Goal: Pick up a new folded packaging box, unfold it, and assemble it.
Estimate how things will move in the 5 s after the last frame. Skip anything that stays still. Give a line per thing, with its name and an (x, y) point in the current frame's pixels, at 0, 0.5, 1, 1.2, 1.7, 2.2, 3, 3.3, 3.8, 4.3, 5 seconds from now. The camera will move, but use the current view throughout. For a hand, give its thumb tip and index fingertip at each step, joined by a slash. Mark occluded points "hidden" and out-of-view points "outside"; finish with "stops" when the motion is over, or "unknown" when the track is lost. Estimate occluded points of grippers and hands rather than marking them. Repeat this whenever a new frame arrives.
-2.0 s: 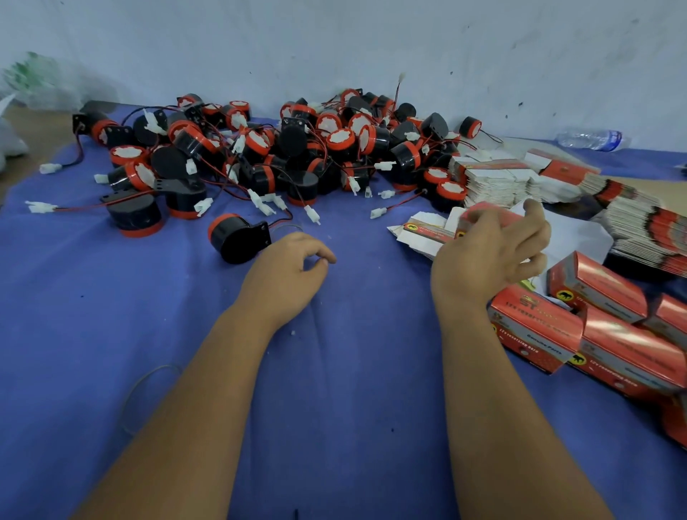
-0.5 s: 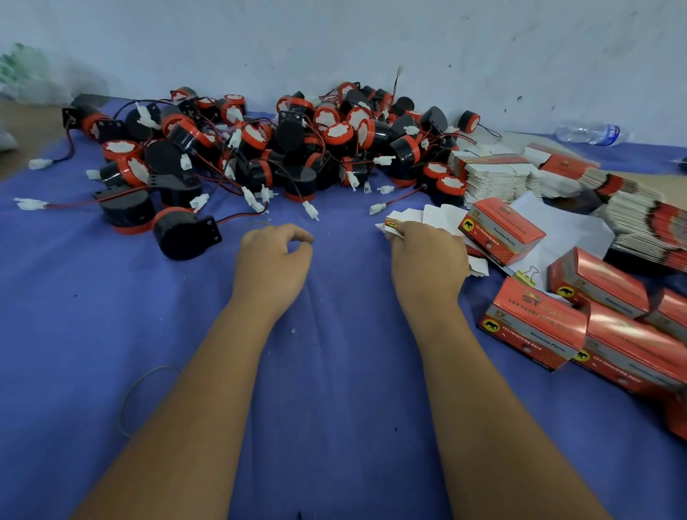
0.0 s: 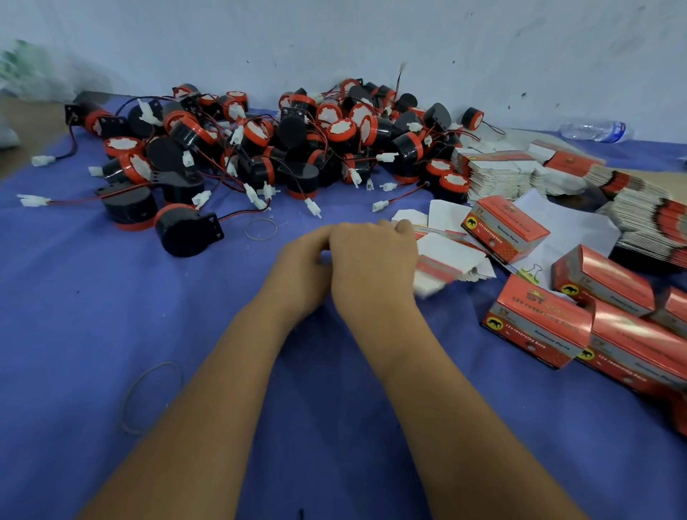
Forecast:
red packaging box: (432, 261) (284, 201) (293, 203) (295, 201) (300, 203) (331, 222) (324, 218) (332, 229) stops
left hand: (326, 259)/(347, 258) (269, 204)/(274, 195) (283, 196)/(265, 165) (301, 205)/(270, 174) (268, 203)/(258, 202) (300, 207)/(304, 181) (307, 185)/(303, 177) (322, 196)/(315, 189) (306, 194)/(300, 191) (290, 182)/(324, 183) (298, 207)/(309, 180)
right hand: (347, 251)/(344, 256) (322, 235)/(302, 207) (345, 222)/(333, 229) (337, 234)/(324, 229) (343, 235)/(337, 232) (371, 219)/(374, 243) (349, 200)/(356, 180) (352, 202)/(355, 187) (350, 206)/(336, 197) (347, 221)/(341, 192) (367, 191)/(336, 183)

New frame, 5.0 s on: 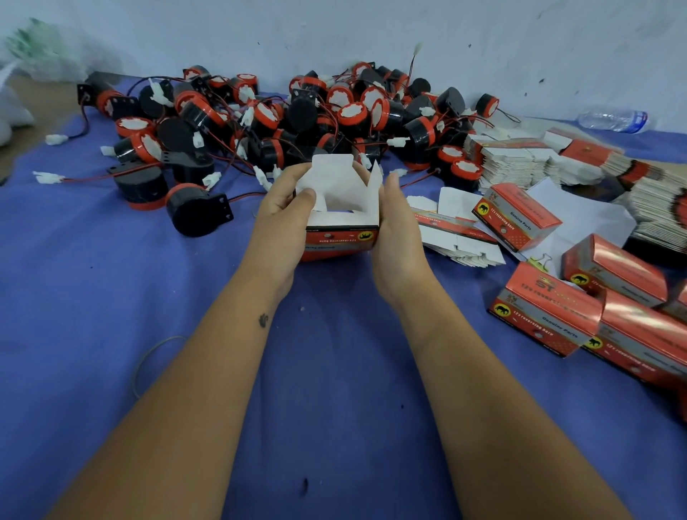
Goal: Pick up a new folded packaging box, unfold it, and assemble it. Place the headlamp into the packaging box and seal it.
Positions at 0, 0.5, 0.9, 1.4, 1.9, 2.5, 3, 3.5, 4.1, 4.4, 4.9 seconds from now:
red packaging box: (340, 217) (337, 224) (338, 221) (340, 218) (331, 199) (337, 212) (328, 204) (322, 204) (344, 224) (344, 224) (340, 220)
black and red wired headlamp: (196, 210) (196, 210) (196, 210) (196, 210) (196, 210) (196, 210) (222, 199) (205, 156) (336, 176) (329, 186) (325, 213)
left hand: (307, 188)/(319, 160) (306, 184)/(330, 189) (323, 197)/(333, 180) (324, 198)/(328, 184) (311, 191)/(294, 196) (260, 176)/(264, 164) (233, 190)/(220, 186) (205, 162)/(195, 159) (346, 206)/(324, 174) (333, 216)/(322, 185) (334, 218)/(331, 214)
right hand: (378, 173)/(346, 166) (360, 202)/(340, 188) (354, 206)/(341, 184) (355, 203)/(349, 185) (355, 212)/(353, 195) (335, 241)/(335, 246) (326, 237)/(321, 236) (329, 228)/(316, 207) (419, 169)/(426, 152) (378, 184)/(376, 178) (371, 205)/(367, 193)

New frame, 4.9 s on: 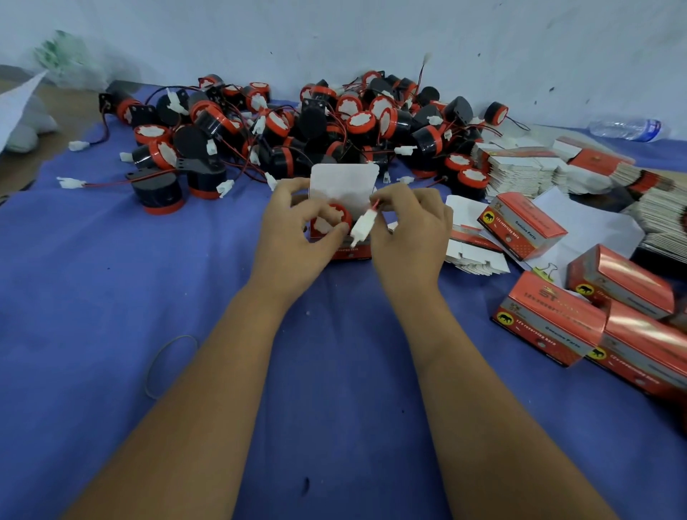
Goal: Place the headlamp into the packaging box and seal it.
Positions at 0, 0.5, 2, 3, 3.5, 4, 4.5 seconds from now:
red packaging box: (346, 227) (341, 230) (344, 235) (349, 238) (347, 237) (347, 240) (348, 244)
black and red wired headlamp: (332, 221) (336, 225) (339, 233) (346, 237) stops
left hand: (340, 225)/(338, 221) (327, 212)/(324, 197) (323, 226)/(342, 215) (336, 218)/(331, 185) (337, 217)/(331, 193) (339, 216)/(335, 202) (326, 226)/(346, 200)
right hand: (377, 213)/(372, 202) (355, 221)/(362, 233) (356, 221)/(355, 216) (362, 224)/(357, 209) (362, 224)/(351, 222) (365, 220)/(347, 220) (354, 222)/(369, 191)

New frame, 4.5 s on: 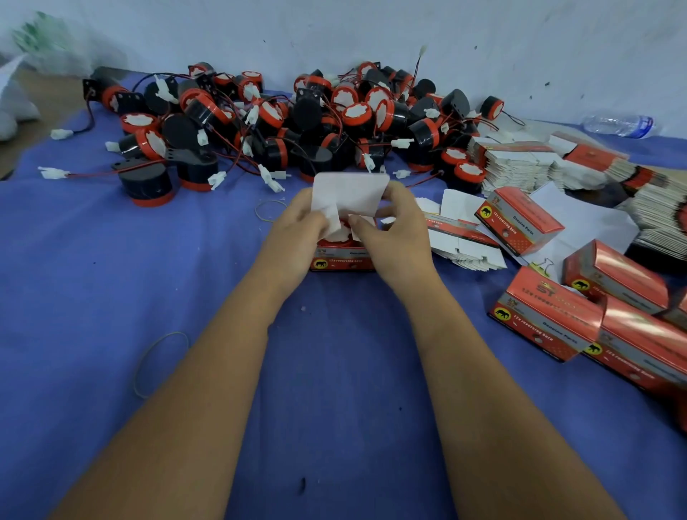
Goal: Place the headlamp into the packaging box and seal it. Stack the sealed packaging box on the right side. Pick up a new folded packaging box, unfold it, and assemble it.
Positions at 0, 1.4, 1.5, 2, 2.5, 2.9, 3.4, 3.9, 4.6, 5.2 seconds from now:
red packaging box: (345, 238) (337, 242) (336, 244) (340, 237) (338, 231) (351, 219) (481, 203) (500, 218) (528, 241) (528, 241)
small stack of flat boxes: (459, 234) (459, 234) (459, 234) (459, 234) (459, 234) (459, 234) (438, 223) (434, 219) (391, 208) (401, 222)
red packaging box: hidden hidden hidden hidden hidden hidden hidden (425, 213) (390, 205) (404, 199)
left hand: (322, 219)/(343, 193) (325, 224)/(334, 203) (323, 227)/(336, 207) (328, 246)/(339, 213) (324, 243)/(335, 215) (323, 238)/(335, 209) (425, 203)/(421, 161) (432, 227)/(416, 192) (362, 230)/(356, 196) (353, 227)/(356, 207)
right hand: (350, 216)/(366, 184) (347, 224)/(349, 208) (349, 228)/(347, 209) (345, 252)/(345, 222) (345, 247)/(344, 224) (346, 245)/(346, 219) (461, 197)/(492, 207) (459, 211)/(445, 189) (387, 230)/(386, 213) (459, 200)/(450, 190)

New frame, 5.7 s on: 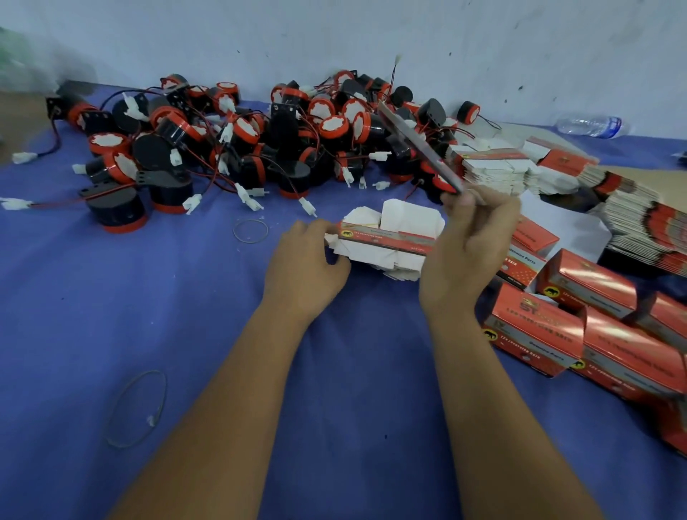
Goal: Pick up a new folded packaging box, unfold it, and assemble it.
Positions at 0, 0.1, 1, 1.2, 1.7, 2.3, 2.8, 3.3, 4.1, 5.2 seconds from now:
small stack of flat boxes: (386, 241) (378, 234) (413, 236) stops
red packaging box: (427, 153) (392, 158) (313, 213) (316, 216) (327, 222) (311, 221) (308, 232) (307, 236) (307, 241) (287, 201)
left hand: (337, 254)/(340, 227) (334, 269)/(362, 226) (274, 186)/(289, 166) (277, 193)/(293, 167) (310, 242)/(310, 191) (298, 208)/(289, 177) (267, 192)/(301, 180) (283, 219)/(294, 184) (292, 225)/(294, 189) (219, 185)/(273, 192)
right hand: (472, 195)/(468, 191) (413, 204)/(409, 201) (338, 238)/(337, 221) (349, 223)/(354, 244) (377, 211)/(370, 225) (336, 204)/(328, 200) (340, 227)/(343, 174) (325, 223)/(315, 189) (319, 235)/(322, 196) (312, 213)/(307, 213)

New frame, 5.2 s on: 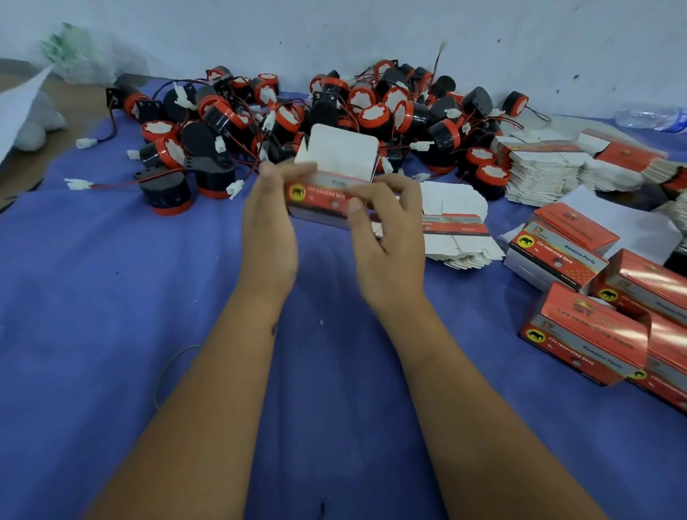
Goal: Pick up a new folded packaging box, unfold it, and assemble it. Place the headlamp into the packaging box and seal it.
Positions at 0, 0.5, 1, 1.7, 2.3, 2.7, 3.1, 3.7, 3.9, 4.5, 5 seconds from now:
red packaging box: (333, 184) (333, 213) (317, 220) (317, 220) (317, 220) (317, 220) (317, 220) (327, 231) (335, 233) (339, 234) (336, 227)
black and red wired headlamp: (165, 190) (165, 190) (163, 185) (167, 175) (131, 72) (305, 116) (333, 158) (339, 197) (340, 206) (333, 229) (334, 221)
left hand: (264, 168)/(316, 177) (255, 190)/(268, 196) (196, 202)/(181, 186) (169, 157)/(144, 180) (97, 71)/(150, 70) (272, 99)/(328, 113) (304, 132)/(338, 149) (311, 167)/(293, 213) (314, 189)/(300, 188) (329, 208)/(343, 188) (322, 206)/(341, 178)
right hand: (355, 199)/(348, 199) (334, 234)/(349, 228) (341, 227)/(346, 210) (346, 224)/(341, 210) (346, 223)/(355, 182) (362, 194)/(373, 163) (403, 179)/(399, 157) (395, 188)/(384, 181) (386, 189)/(380, 180) (348, 209)/(363, 219) (356, 191)/(369, 210)

